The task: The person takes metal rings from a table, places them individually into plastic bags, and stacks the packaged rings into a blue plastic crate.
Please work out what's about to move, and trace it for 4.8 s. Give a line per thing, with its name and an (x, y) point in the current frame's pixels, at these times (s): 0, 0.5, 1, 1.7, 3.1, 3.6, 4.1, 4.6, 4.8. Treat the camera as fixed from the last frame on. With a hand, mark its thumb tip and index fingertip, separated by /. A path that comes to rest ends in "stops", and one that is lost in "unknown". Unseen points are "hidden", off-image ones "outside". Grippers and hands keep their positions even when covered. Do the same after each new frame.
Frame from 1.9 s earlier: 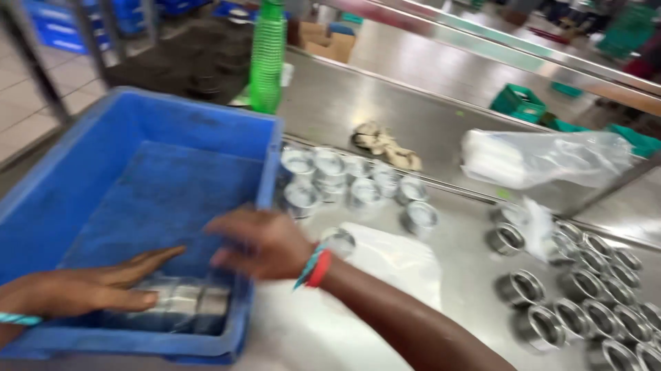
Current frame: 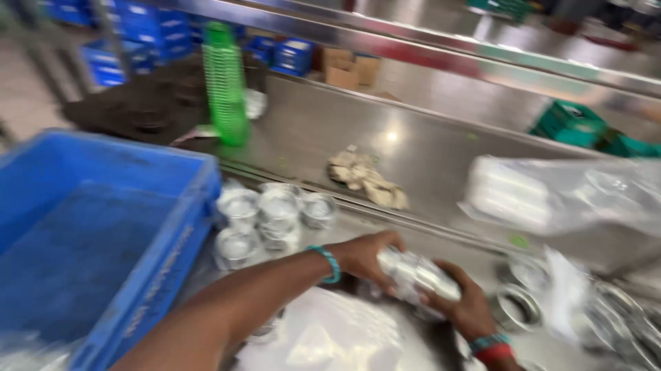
stack of bagged metal rings: (417, 276) (348, 255) (53, 301) (64, 315) hidden hidden hidden (71, 298) (71, 298)
stack of bagged metal rings: hidden hidden hidden hidden hidden hidden (414, 266) (372, 244) (187, 201)
left hand: (393, 293)/(409, 250) (320, 279)/(357, 232) (38, 339)/(92, 264) (8, 306)/(58, 309) (285, 252)/(304, 217) (295, 254)/(306, 235) (396, 281)/(403, 237) (358, 271)/(387, 229) (189, 237)/(223, 176)

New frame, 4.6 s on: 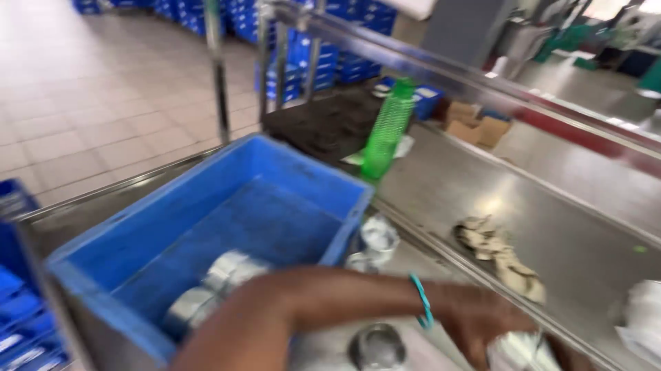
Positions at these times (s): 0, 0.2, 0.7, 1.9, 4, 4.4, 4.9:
stack of bagged metal rings: (522, 352) (378, 246) (270, 240) hidden (281, 266) stops
pair of bagged metal rings: (372, 245) (372, 245) (372, 245) (540, 367) (322, 242) stops
left hand: (482, 368)/(530, 338) (347, 269)/(395, 227) (261, 263)/(289, 236) (385, 301)/(394, 280) outside outside outside

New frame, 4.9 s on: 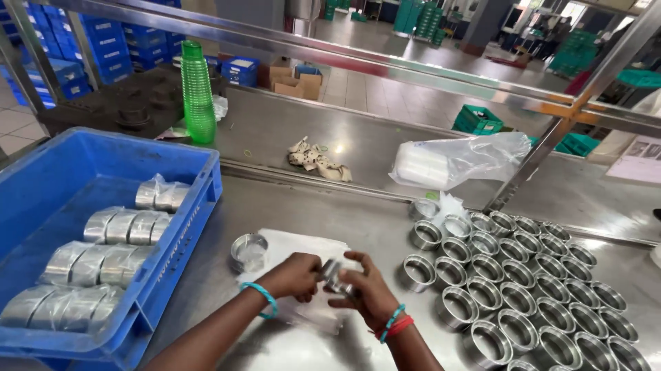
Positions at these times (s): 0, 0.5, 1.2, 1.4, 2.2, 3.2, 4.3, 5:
metal ring: (339, 276) (310, 266) (387, 282) (366, 243) (309, 199) stops
metal ring: (417, 272) (417, 272) (417, 272) (413, 282) (396, 320) (358, 288) (373, 332) (384, 328)
clear plastic bag: (315, 294) (308, 277) (385, 283) (366, 243) (309, 197) stops
clear plastic bag: hidden hidden (303, 266) (303, 266) (303, 264) (319, 296) (370, 334) (384, 326)
left hand: (316, 278)/(320, 279) (330, 234)/(329, 241) (382, 297)/(376, 281) (358, 241)/(359, 230) (355, 299)/(341, 276) (322, 282)/(327, 271) (368, 317)/(373, 300) (376, 332)/(375, 319)
right hand: (350, 268)/(349, 249) (322, 258)/(343, 225) (388, 305)/(382, 284) (395, 275)/(398, 250) (370, 340)/(400, 288) (360, 286)/(370, 269) (376, 327)/(390, 307) (397, 350)/(385, 335)

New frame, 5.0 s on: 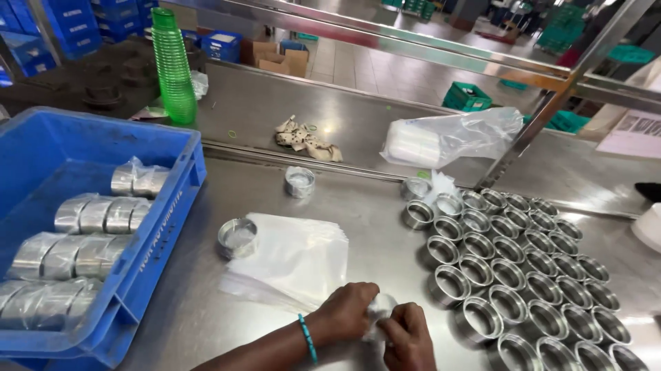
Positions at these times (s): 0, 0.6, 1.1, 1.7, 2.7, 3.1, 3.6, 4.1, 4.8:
metal ring: (379, 312) (382, 247) (339, 194) stops
metal ring: (450, 284) (450, 284) (405, 307) (347, 261) (368, 299) (409, 294) (378, 235) (366, 208) (366, 208)
metal ring: (441, 251) (441, 251) (441, 251) (441, 251) (441, 251) (441, 251) (441, 256) (399, 288) (338, 275)
clear plastic bag: (379, 310) (381, 247) (339, 193) stops
clear plastic bag: (292, 258) (292, 258) (296, 261) (315, 296) (367, 295) (409, 292) (378, 235) (366, 207) (366, 207)
clear plastic bag: hidden hidden hidden hidden (290, 259) (290, 259) (290, 259) (302, 261) (316, 290)
left hand: (371, 316)/(369, 303) (370, 254)/(376, 243) (340, 265)/(325, 246) (314, 278)/(320, 277) (379, 267)/(376, 260) (399, 306)/(402, 282) (378, 249)/(386, 231) (338, 286)/(321, 270) (330, 263)/(323, 261)
right hand: (392, 332)/(380, 319) (414, 291)/(424, 268) (381, 323)/(404, 277) (360, 273)/(361, 244) (397, 289)/(388, 266) (414, 320)/(403, 313) (428, 264)/(435, 247) (383, 305)/(392, 269) (335, 262)/(352, 249)

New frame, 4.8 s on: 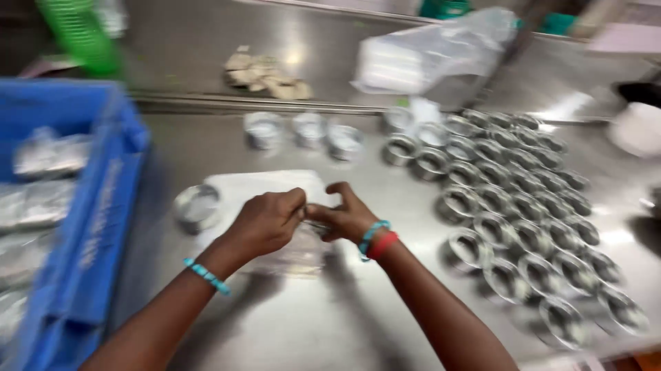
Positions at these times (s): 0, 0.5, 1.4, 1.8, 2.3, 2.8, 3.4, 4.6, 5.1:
metal ring: (318, 221) (382, 259) (267, 153) (212, 140) (222, 145) stops
metal ring: hidden (491, 254) (491, 254) (491, 254) (382, 274) (351, 318) (281, 233) (387, 263) (309, 167)
metal ring: hidden hidden hidden (469, 230) (377, 223) stops
metal ring: (460, 202) (460, 202) (460, 202) (460, 202) (361, 193) stops
bunch of metal rings: hidden hidden (507, 232) (507, 233) (431, 236) (429, 226) stops
clear plastic bag: (294, 242) (385, 256) (268, 153) (212, 138) (221, 142) stops
clear plastic bag: hidden (266, 220) (266, 220) (266, 220) (260, 225) (267, 229) (276, 252) (384, 258) (309, 167)
left hand: (307, 210)/(300, 208) (370, 241)/(371, 221) (272, 161)/(276, 152) (230, 157)/(221, 129) (320, 243)/(299, 229) (306, 223)/(303, 222) (282, 210)/(282, 213) (372, 261)/(378, 239) (313, 181)/(311, 160)
right hand: (313, 207)/(331, 190) (383, 244)/(376, 228) (453, 226)/(467, 194) (460, 226)/(475, 203) (376, 224)/(397, 196) (346, 335)/(341, 269) (302, 221)/(308, 199) (389, 286)/(377, 281) (367, 228)/(367, 190)

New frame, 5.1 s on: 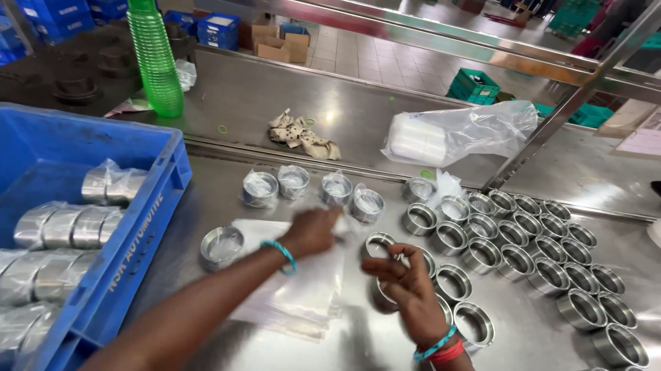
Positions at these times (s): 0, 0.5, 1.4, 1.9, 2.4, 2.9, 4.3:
metal ring: (336, 222) (298, 190) stops
metal ring: (386, 292) (385, 297) (321, 278) (316, 313) (390, 288) (209, 177) (216, 179)
metal ring: (379, 248) (379, 248) (379, 248) (379, 248) (379, 248) (384, 252) (328, 260)
clear plastic bag: (336, 222) (298, 188) stops
clear plastic bag: (294, 280) (294, 280) (300, 305) (313, 306) (388, 287) (209, 177) (214, 177)
clear plastic bag: hidden hidden hidden (280, 267) (280, 267) (280, 267) (311, 295)
left hand: (337, 235)/(338, 215) (337, 248)/(331, 219) (309, 268)/(306, 268) (340, 272)/(341, 257) (386, 306)/(386, 271) (226, 179)/(223, 173) (315, 259)/(314, 262)
right hand: (384, 291)/(388, 252) (355, 322)/(376, 264) (325, 275)/(336, 249) (348, 287)/(350, 256) (392, 311)/(382, 293) (383, 271)/(383, 229) (350, 265)/(341, 238)

